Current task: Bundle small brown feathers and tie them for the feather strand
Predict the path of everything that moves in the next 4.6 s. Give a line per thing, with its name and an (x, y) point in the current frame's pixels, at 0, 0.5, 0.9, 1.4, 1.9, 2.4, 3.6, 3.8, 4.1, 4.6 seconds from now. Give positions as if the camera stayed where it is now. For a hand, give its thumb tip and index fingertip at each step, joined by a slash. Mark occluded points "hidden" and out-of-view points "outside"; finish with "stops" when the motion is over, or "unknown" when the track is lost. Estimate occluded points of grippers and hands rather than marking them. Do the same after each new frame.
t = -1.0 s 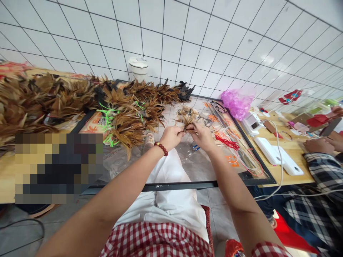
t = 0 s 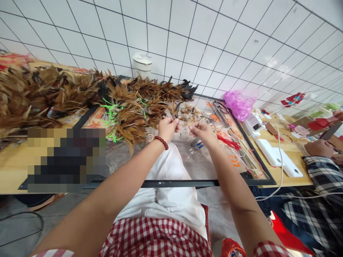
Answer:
small bundle of brown feathers: (175, 114) (184, 120) (183, 121) (181, 120) (185, 122) (185, 123) (180, 118) (181, 118) (184, 120) (187, 122)
left hand: (179, 119)/(177, 123) (188, 127)/(186, 130) (188, 129)/(185, 131) (184, 125)/(183, 129) (187, 130)/(184, 132) (186, 130)/(184, 132) (183, 124)/(182, 128) (184, 124)/(182, 127) (187, 125)/(185, 128) (188, 130)/(187, 132)
right hand: (187, 128)/(190, 129) (188, 125)/(191, 126) (204, 122)/(203, 121) (209, 129)/(205, 129) (196, 129)/(194, 130) (197, 127)/(195, 128) (196, 136)/(192, 136) (194, 127)/(195, 128) (191, 126)/(194, 126) (191, 126)/(193, 126)

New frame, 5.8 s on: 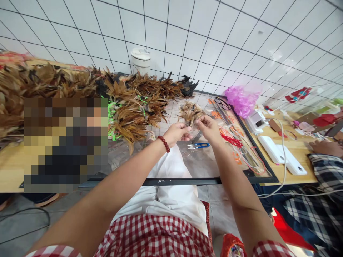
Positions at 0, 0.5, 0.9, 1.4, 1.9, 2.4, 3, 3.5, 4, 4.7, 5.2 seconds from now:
small bundle of brown feathers: (189, 120) (186, 118) (188, 119) (184, 117) (182, 117) (189, 119) (182, 132) (187, 124) (187, 128) (182, 128) (180, 130)
left hand: (194, 128)/(190, 130) (190, 124)/(188, 126) (191, 126)/(189, 128) (190, 124)/(188, 127) (188, 122)/(186, 126) (192, 124)/(191, 127) (186, 133)/(185, 134) (189, 118)/(188, 120) (191, 124)/(192, 125) (185, 113)/(183, 119) (188, 118)/(187, 123)
right hand: (195, 121)/(198, 123) (194, 121)/(195, 123) (192, 122)/(193, 123) (213, 128)/(213, 128) (206, 131)/(206, 131) (192, 124)/(194, 124) (186, 134)/(177, 125) (191, 123)/(189, 128) (186, 125)/(187, 134) (215, 124)/(212, 123) (205, 124)/(202, 126)

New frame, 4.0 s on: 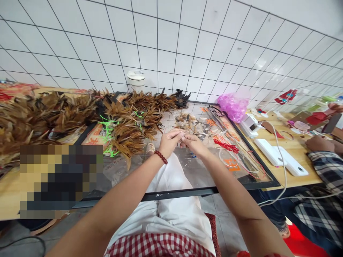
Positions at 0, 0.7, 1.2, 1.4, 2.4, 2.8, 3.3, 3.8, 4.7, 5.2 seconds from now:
small bundle of brown feathers: (181, 138) (177, 139) (175, 141) (175, 141) (175, 139) (181, 137) (184, 140) (182, 140) (182, 143) (181, 146)
left hand: (185, 134)/(186, 135) (178, 125)/(177, 131) (181, 129)/(181, 134) (181, 130)/(181, 134) (180, 129)/(180, 134) (183, 134)/(184, 137) (185, 137)/(186, 143) (186, 133)/(186, 139) (188, 136)/(184, 142) (186, 135)/(186, 139)
right hand: (180, 137)/(182, 144) (210, 132)/(207, 131) (200, 133)/(197, 135) (202, 137)/(202, 135) (206, 133)/(205, 133) (187, 136)/(187, 136) (187, 136)/(186, 137) (188, 133)/(187, 135) (184, 135)/(183, 137) (204, 131)/(205, 131)

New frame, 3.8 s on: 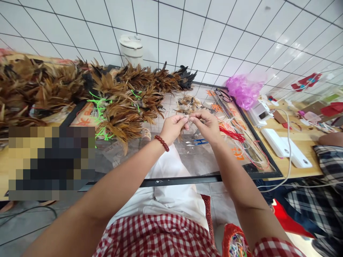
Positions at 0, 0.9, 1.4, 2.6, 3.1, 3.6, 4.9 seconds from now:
small bundle of brown feathers: (185, 125) (184, 128) (183, 132) (183, 128) (187, 127) (187, 129) (183, 121)
left hand: (190, 118)/(189, 124) (192, 121)/(187, 128) (190, 120)/(189, 124) (189, 119)/(189, 124) (190, 125)/(191, 130) (191, 127)/(191, 132) (185, 119)/(184, 124)
right hand: (192, 117)/(191, 119) (188, 119)/(186, 122) (209, 117)/(209, 117) (198, 112)/(199, 112) (197, 114)/(200, 116) (199, 117)/(198, 110) (189, 121)/(189, 117)

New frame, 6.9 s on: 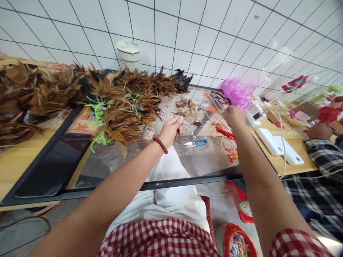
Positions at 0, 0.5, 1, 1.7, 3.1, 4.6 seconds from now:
left hand: (185, 117)/(184, 124) (185, 118)/(184, 124) (182, 115)/(181, 122) (179, 114)/(180, 119) (180, 116)/(180, 121) (190, 123)/(188, 129)
right hand: (226, 113)/(224, 113) (209, 117)/(209, 117) (206, 112)/(205, 112) (179, 120)/(182, 124) (192, 120)/(185, 121) (187, 124)/(185, 119)

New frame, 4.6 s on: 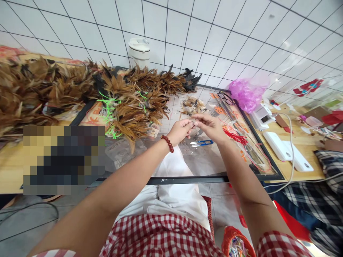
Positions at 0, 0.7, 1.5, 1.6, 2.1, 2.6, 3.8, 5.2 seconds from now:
small bundle of brown feathers: (190, 127) (185, 130) (187, 124) (187, 124) (181, 126) (181, 127) (185, 120) (193, 123)
single dark feather: hidden hidden hidden hidden (201, 116) (203, 125) (189, 124) (193, 125)
left hand: (197, 122)/(195, 128) (191, 119)/(190, 126) (190, 113)/(188, 121) (191, 114)/(190, 122) (183, 111)/(181, 117) (183, 112)/(181, 120) (188, 107)/(185, 114) (198, 116)/(196, 122)
right hand: (194, 123)/(192, 118) (220, 118)/(219, 118) (191, 117)/(196, 119) (192, 117)/(196, 119) (198, 119)/(197, 116) (206, 121)/(203, 123) (194, 121)/(195, 129) (202, 117)/(201, 117)

